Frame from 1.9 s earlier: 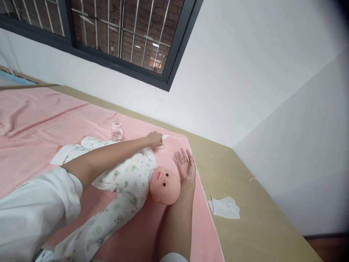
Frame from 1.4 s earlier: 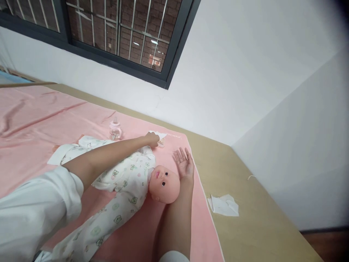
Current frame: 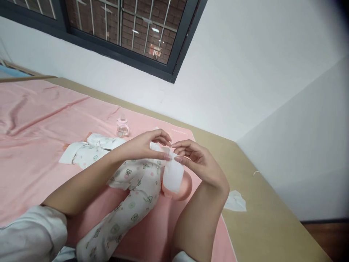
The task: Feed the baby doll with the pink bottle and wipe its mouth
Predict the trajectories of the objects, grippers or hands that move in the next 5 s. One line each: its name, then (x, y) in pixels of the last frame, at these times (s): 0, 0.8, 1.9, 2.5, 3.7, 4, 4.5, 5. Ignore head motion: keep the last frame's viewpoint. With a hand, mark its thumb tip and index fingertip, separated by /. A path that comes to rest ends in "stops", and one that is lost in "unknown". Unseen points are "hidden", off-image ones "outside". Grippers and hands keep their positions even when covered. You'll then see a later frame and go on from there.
white wipe tissue: (172, 169) (160, 167) (163, 182) (162, 176) (166, 177) (166, 174) (163, 178) (166, 173)
left hand: (171, 157)/(172, 144) (169, 160)/(163, 159) (164, 172)/(159, 170) (161, 166)/(164, 167) (161, 166)/(162, 173) (158, 165)/(163, 173) (160, 170)/(162, 177) (164, 172)/(160, 174)
right hand: (177, 157)/(173, 147) (195, 140)/(193, 133) (180, 153)/(178, 151) stops

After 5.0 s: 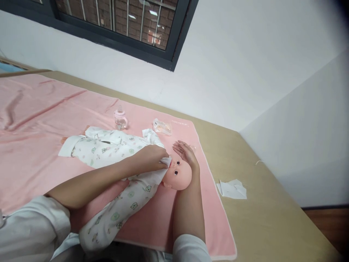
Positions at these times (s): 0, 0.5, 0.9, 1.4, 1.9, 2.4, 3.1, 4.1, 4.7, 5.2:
white wipe tissue: (165, 164) (162, 166) (162, 163) (164, 163) (164, 167) (164, 166) (161, 167) (164, 162) (165, 166) (164, 154)
left hand: (163, 162)/(159, 164) (162, 159)/(159, 161) (161, 156)/(162, 158) (161, 155)/(162, 159) (155, 159)/(170, 165) (157, 159)/(169, 163) (156, 162)/(160, 168) (158, 156)/(161, 162) (157, 160)/(171, 166) (153, 148)/(168, 150)

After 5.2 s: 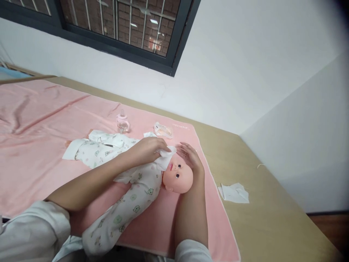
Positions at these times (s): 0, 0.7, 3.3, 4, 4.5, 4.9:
white wipe tissue: (165, 157) (147, 139) (155, 123) stops
pink baby bottle: (123, 123) (123, 123) hidden (140, 122) (154, 139) (153, 137)
clear bottle cap: hidden hidden (194, 151) (199, 132) (175, 137) (170, 135)
left hand: (155, 152)/(170, 153) (151, 142)/(157, 131) unknown
right hand: (184, 145)/(182, 144) (164, 134)/(157, 133) (191, 151)/(198, 146) (199, 132)/(202, 125) (167, 143)/(175, 128) (163, 144)/(168, 124)

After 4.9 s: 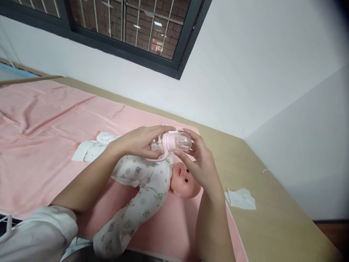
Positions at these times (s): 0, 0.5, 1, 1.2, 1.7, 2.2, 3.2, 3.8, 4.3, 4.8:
pink baby bottle: (165, 143) (165, 143) (164, 143) (163, 143) (161, 142) (162, 141) (203, 154) stops
clear bottle cap: (184, 141) (184, 141) (182, 142) (181, 142) (178, 141) (180, 140) (212, 149) stops
left hand: (162, 152)/(175, 131) (161, 152)/(175, 130) (161, 153)/(175, 136) (160, 152)/(174, 137) (157, 150)/(169, 137) (160, 151)/(170, 136) (152, 145)/(159, 139) (136, 148)/(136, 150) (129, 150)/(130, 153) (126, 153)/(128, 155)
right hand: (177, 151)/(181, 130) (177, 150)/(181, 129) (175, 150)/(179, 132) (173, 150)/(178, 132) (169, 150)/(176, 132) (171, 149)/(178, 132) (207, 150)/(215, 143) (219, 157)/(219, 155) (207, 162)/(208, 160) (207, 164)/(208, 161)

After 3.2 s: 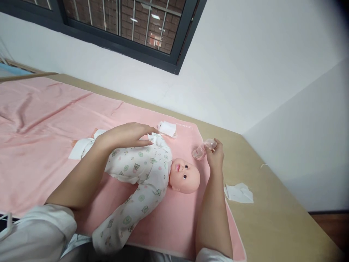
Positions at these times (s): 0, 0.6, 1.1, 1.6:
left hand: (150, 142)/(157, 135) (133, 144)/(133, 147) (126, 147)/(127, 150) (123, 150)/(124, 151)
right hand: (206, 146)/(213, 139) (218, 152)/(217, 150) (206, 157)/(206, 156) (206, 160)/(206, 156)

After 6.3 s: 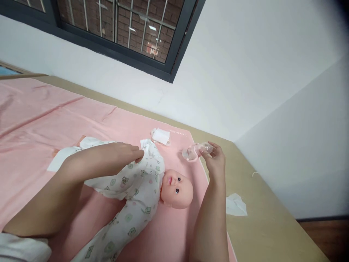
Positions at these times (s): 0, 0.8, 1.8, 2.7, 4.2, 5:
pink baby bottle: (194, 152) (156, 150) (153, 150) (150, 148) (121, 130) (122, 129)
clear bottle cap: (207, 148) (169, 144) (166, 146) (167, 145) (192, 162) (192, 161)
right hand: (201, 149)/(207, 142) (163, 149)/(169, 134) (162, 149)/(165, 134) (163, 148)/(167, 132) (202, 158)/(202, 158) (202, 158)/(201, 158)

